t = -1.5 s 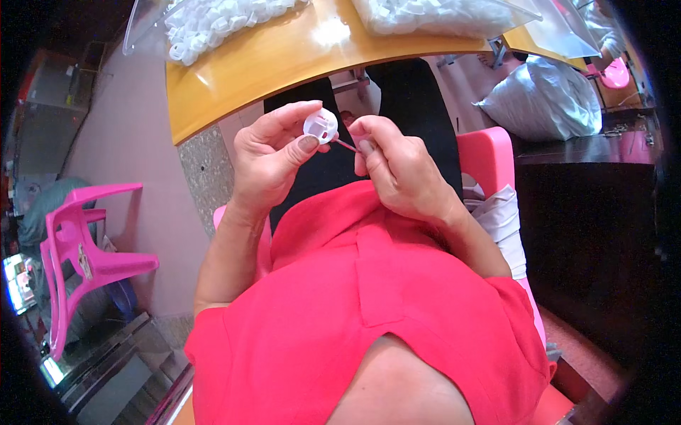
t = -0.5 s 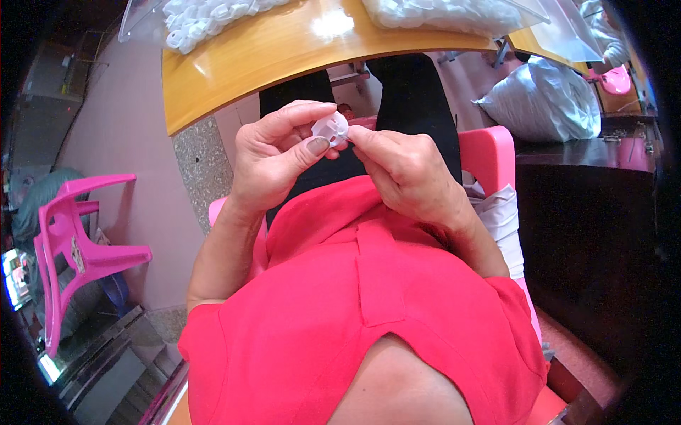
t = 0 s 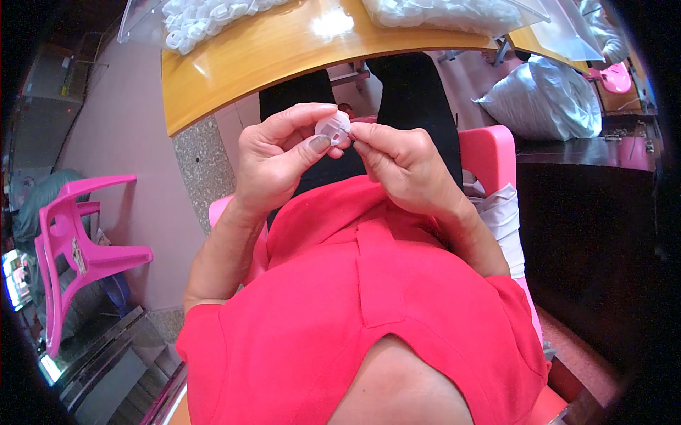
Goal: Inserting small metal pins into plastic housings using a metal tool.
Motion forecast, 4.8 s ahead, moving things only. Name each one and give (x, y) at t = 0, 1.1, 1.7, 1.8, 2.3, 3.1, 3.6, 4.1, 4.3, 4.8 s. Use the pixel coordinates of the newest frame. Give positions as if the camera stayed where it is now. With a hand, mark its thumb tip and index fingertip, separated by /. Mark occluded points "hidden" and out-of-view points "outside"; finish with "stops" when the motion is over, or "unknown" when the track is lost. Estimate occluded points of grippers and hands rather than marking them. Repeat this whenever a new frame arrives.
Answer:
thin metal tool: (350, 135) (351, 127) (350, 126) (350, 128) (349, 136) (366, 127) (357, 139) (358, 134) (355, 135) (351, 132)
round white plastic housing: (333, 129) (341, 131) (337, 125) (339, 128) (340, 137) (345, 133) (347, 136) (341, 131) (337, 127) (337, 123)
left hand: (326, 141)/(334, 110) (337, 143)/(341, 111) (332, 137)/(335, 106) (335, 140)/(337, 109) (337, 150)/(341, 120) (337, 144)/(345, 113) (339, 147)/(347, 117) (337, 148)/(341, 112) (333, 143)/(334, 107) (338, 142)/(335, 107)
right hand: (360, 149)/(351, 144) (370, 153)/(365, 135) (375, 152)/(365, 127) (374, 152)/(364, 128) (371, 160)/(368, 141) (389, 163)/(390, 145) (383, 166)/(378, 134) (381, 155)/(369, 147) (373, 152)/(358, 150) (363, 149)/(351, 151)

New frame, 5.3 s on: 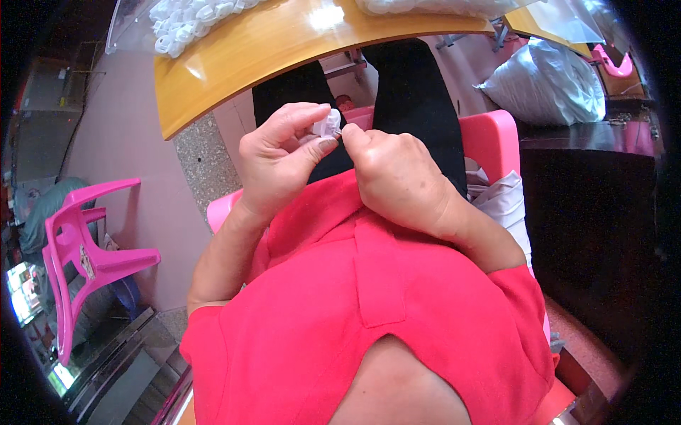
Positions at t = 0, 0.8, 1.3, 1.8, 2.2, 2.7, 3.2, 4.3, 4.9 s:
thin metal tool: (338, 132) (353, 125) (349, 139) (357, 117) (364, 101) (382, 97) (425, 26) (330, 131) (325, 143)
round white plastic housing: (328, 124) (335, 126) (340, 133) (339, 128) hidden hidden hidden hidden hidden
round white plastic housing: hidden hidden hidden hidden hidden hidden outside (302, 136) (308, 141)
left hand: (332, 142)/(330, 112) (319, 128)/(334, 106) (327, 133)/(342, 115) (333, 125)/(341, 117) unknown
right hand: (361, 159)/(363, 148) (389, 153)/(379, 136) (377, 160)/(380, 145) (377, 149)/(375, 137) (400, 128)/(392, 110) (413, 126)/(410, 114) (437, 72)/(436, 36) (356, 148)/(335, 132) (351, 160)/(332, 151)

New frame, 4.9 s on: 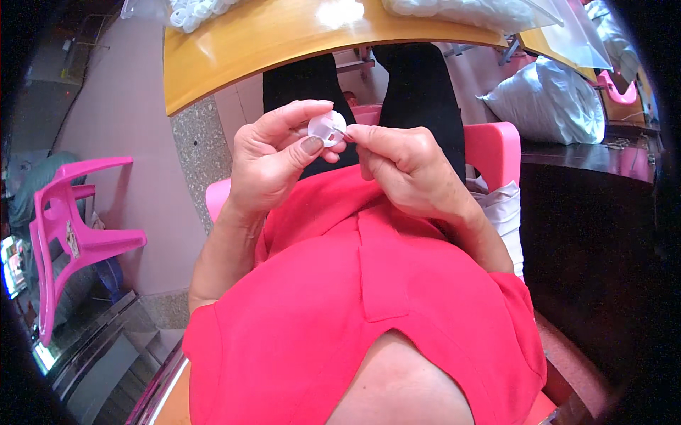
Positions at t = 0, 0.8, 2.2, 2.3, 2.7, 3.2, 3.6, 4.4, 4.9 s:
round white plastic housing: (327, 129) hidden (336, 132) (334, 130) (333, 126) (340, 146) (335, 130) (338, 137) (335, 137)
right hand: (367, 152)/(348, 141) (380, 148)/(364, 122) (376, 160)/(374, 145) (372, 159)/(371, 144) (368, 156)/(368, 141) (380, 156)/(363, 153) (379, 151)/(365, 143) (375, 164)/(368, 152) (364, 168)/(362, 154)

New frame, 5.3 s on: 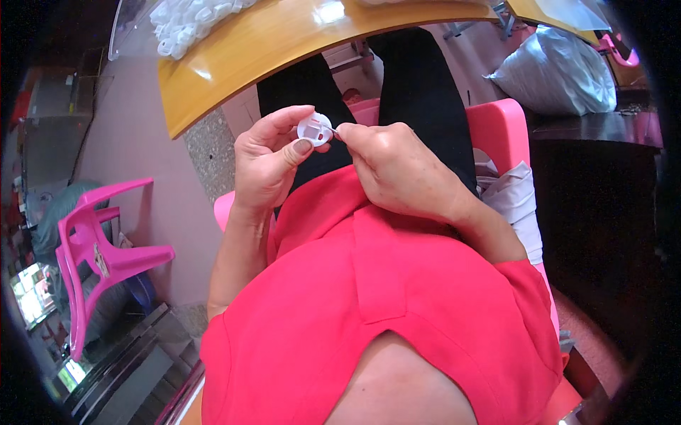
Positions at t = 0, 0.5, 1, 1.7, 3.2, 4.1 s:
thin metal tool: (331, 130) (327, 129) (327, 138) (342, 126) (341, 141) (343, 149)
round white plastic housing: (315, 129) (313, 126) (316, 131) (324, 132) (330, 139) (329, 147)
left hand: (310, 144)/(310, 109) (315, 145)/(305, 108) (321, 148)/(314, 115) (320, 142)/(323, 117) (318, 139)/(331, 126) (310, 140)/(330, 126)
right hand: (358, 150)/(350, 141) (344, 151)/(340, 149) (348, 163)/(347, 150) (378, 152)/(366, 138) (372, 156)/(366, 139) (378, 164)/(374, 148)

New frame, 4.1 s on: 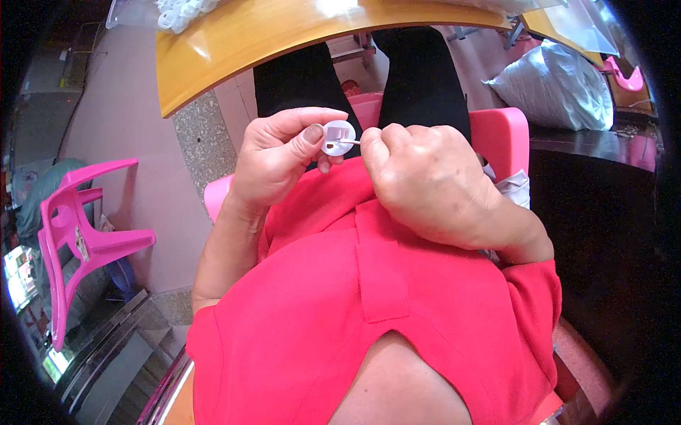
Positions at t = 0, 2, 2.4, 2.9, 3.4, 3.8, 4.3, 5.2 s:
thin metal tool: (352, 141) hidden (348, 117) (340, 120) (360, 87) (391, 79) (389, 93) (387, 11)
round white plastic housing: (337, 138) (341, 148) (324, 118) (319, 116) (311, 98) hidden hidden hidden
left hand: (318, 129)/(340, 116) (334, 138)/(345, 131) (305, 114)/(324, 102) (298, 113)/(314, 99) (286, 93)/(300, 81) unknown
right hand: (388, 161)/(385, 144) (376, 165)/(382, 158) (382, 148)/(382, 139) (374, 143)/(374, 139) (393, 111)/(396, 110) (412, 96)/(417, 102) (410, 108)/(409, 109) (389, 26)/(374, 22)

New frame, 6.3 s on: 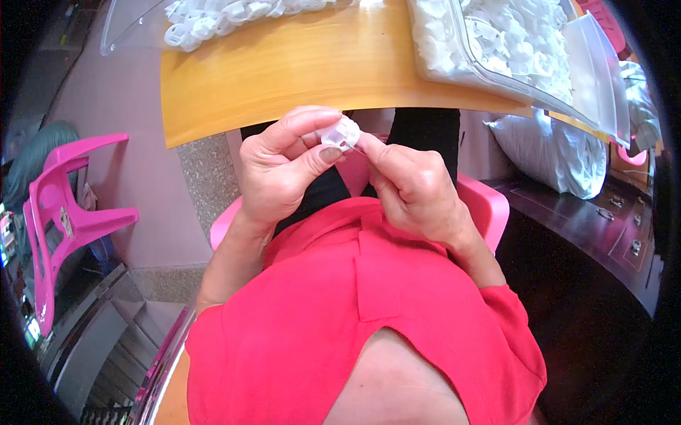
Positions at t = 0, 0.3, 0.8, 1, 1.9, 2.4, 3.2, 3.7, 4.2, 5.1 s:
thin metal tool: (354, 148) (354, 143) (363, 136) (361, 135) (359, 139) (362, 147) (361, 154) (351, 131) (349, 129) (359, 137)
round white plastic housing: (340, 134) (338, 134) (343, 130) (343, 130) (349, 139) (352, 148) (352, 153) (337, 122) (338, 122) (346, 130)
left hand: (334, 153)/(332, 110) (332, 153)/(334, 115) (332, 142)/(338, 112) (324, 135)/(334, 110) (340, 148)/(346, 125) (342, 153)/(351, 134) (343, 152)/(354, 135) (323, 129)/(328, 100) (327, 129)/(332, 103) (340, 131)/(348, 117)
right hand: (376, 171)/(361, 136) (375, 169)/(358, 140) (377, 161)/(364, 139) (387, 163)/(369, 128) (380, 172)/(376, 148) (390, 178)/(380, 159) (395, 182)/(383, 159) (367, 153)/(350, 148) (364, 151)/(350, 143) (385, 172)/(378, 153)

